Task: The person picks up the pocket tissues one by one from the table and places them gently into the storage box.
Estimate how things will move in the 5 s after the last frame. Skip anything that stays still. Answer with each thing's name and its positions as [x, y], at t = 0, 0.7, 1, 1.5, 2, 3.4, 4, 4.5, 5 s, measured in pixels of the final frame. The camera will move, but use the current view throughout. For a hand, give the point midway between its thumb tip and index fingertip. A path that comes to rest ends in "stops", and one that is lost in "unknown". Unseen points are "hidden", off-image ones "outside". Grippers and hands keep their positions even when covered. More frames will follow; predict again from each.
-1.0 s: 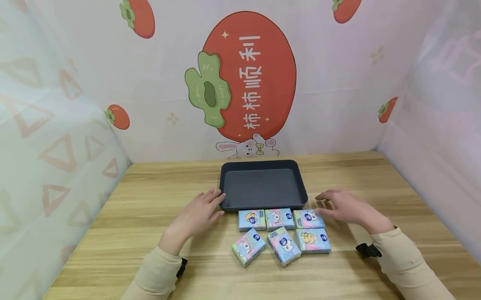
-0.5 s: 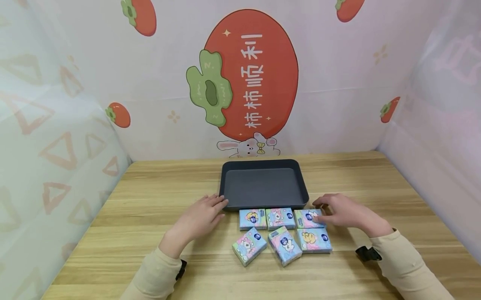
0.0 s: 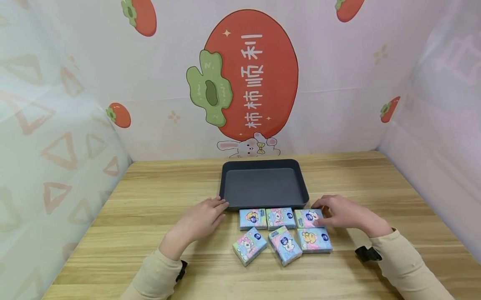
blue pocket tissue pack with white cartoon character: [310, 218] [312, 219] [313, 219] [313, 218] [313, 218] [306, 202] [301, 193] [294, 184] [288, 179]
right hand: [311, 218] [312, 221] [312, 221] [313, 217] [312, 216] [306, 196] [301, 186] [294, 178] [287, 173]

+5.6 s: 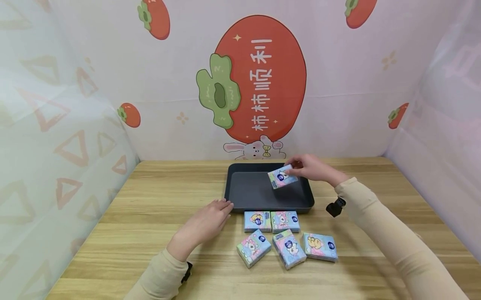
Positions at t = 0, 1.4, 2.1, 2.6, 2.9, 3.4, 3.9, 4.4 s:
blue pocket tissue pack with white cartoon character: [283, 177] [266, 173] [259, 173] [255, 172] [253, 172] [251, 173] [247, 173] [245, 174]
right hand: [282, 171] [265, 168] [258, 169] [255, 168] [254, 167] [253, 167] [251, 170] [249, 170]

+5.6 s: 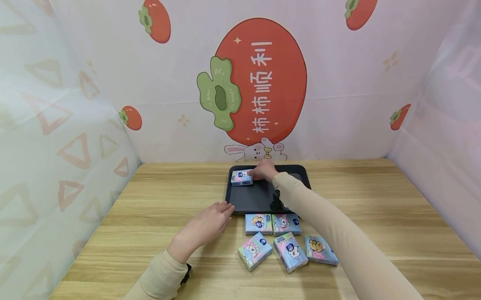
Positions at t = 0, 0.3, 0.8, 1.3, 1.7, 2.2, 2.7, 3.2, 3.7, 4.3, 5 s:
right hand: [247, 169] [247, 170] [247, 171] [248, 170] [248, 173] [249, 172] [256, 172] [256, 171] [265, 174] [275, 181] [282, 196]

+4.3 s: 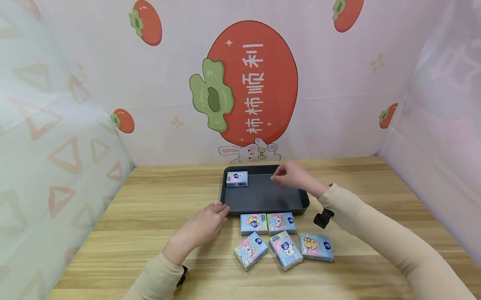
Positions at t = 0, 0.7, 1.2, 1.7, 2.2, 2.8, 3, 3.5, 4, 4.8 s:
right hand: [269, 181] [276, 196] [282, 205] [289, 214] [298, 227] [310, 239] [313, 243] [315, 246] [316, 246] [320, 247]

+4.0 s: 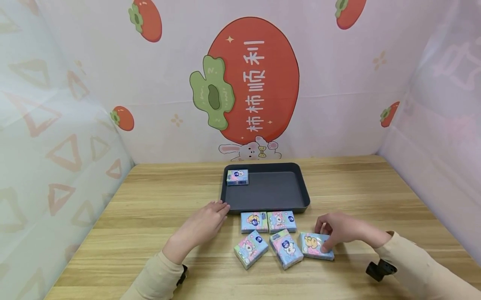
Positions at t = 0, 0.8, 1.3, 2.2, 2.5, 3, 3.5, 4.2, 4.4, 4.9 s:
blue pocket tissue pack with yellow cartoon character: [317, 246] [317, 245] [314, 239] [312, 227] [311, 224] [304, 213] [297, 202] [288, 193] [285, 191] [280, 187]
right hand: [317, 245] [321, 246] [316, 238] [313, 223] [311, 219] [306, 207] [298, 196] [289, 186] [287, 185] [281, 181]

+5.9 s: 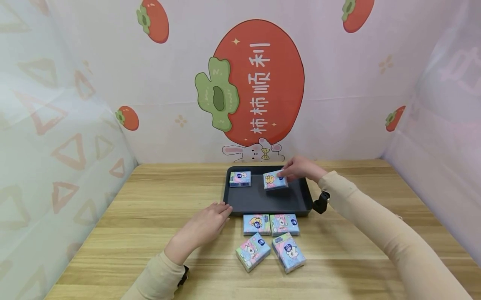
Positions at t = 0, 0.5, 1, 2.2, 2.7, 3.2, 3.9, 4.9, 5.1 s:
blue pocket tissue pack with yellow cartoon character: [275, 180] [272, 178] [268, 177] [262, 176] stops
right hand: [277, 175] [274, 173] [269, 172] [264, 171] [263, 171] [264, 172] stops

